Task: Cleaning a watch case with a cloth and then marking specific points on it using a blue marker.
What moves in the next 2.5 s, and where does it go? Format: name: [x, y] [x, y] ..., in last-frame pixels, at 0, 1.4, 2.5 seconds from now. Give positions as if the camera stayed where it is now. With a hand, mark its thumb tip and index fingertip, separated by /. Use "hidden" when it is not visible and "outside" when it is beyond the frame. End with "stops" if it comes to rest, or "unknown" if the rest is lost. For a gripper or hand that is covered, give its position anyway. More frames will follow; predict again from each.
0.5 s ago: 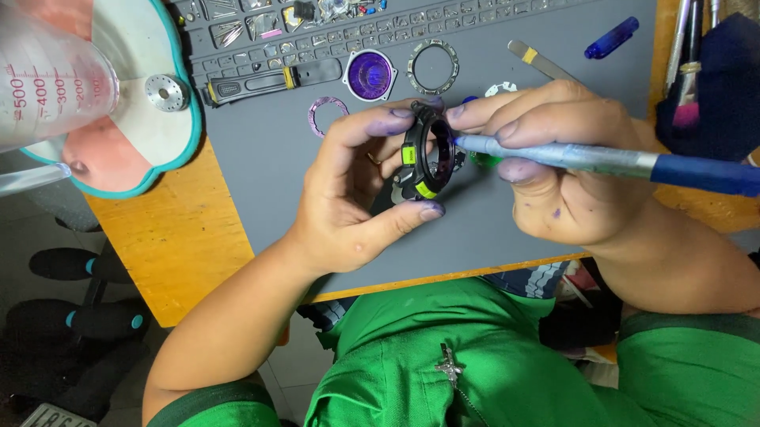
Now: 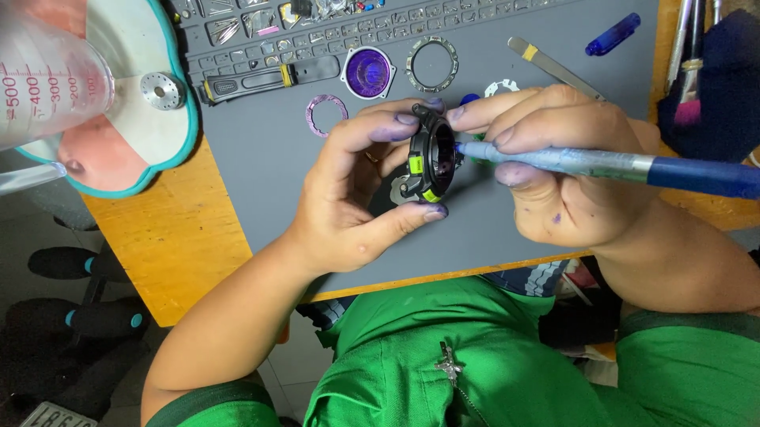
black watch case with green buttons: [431, 153] [441, 170] [428, 159]
blue marker pen: [612, 165] [590, 177] [596, 177]
left hand: [433, 215]/[405, 131] [440, 217]/[429, 139] [414, 211]/[416, 150]
right hand: [512, 162]/[509, 137] [503, 184]/[498, 153] [505, 175]/[506, 151]

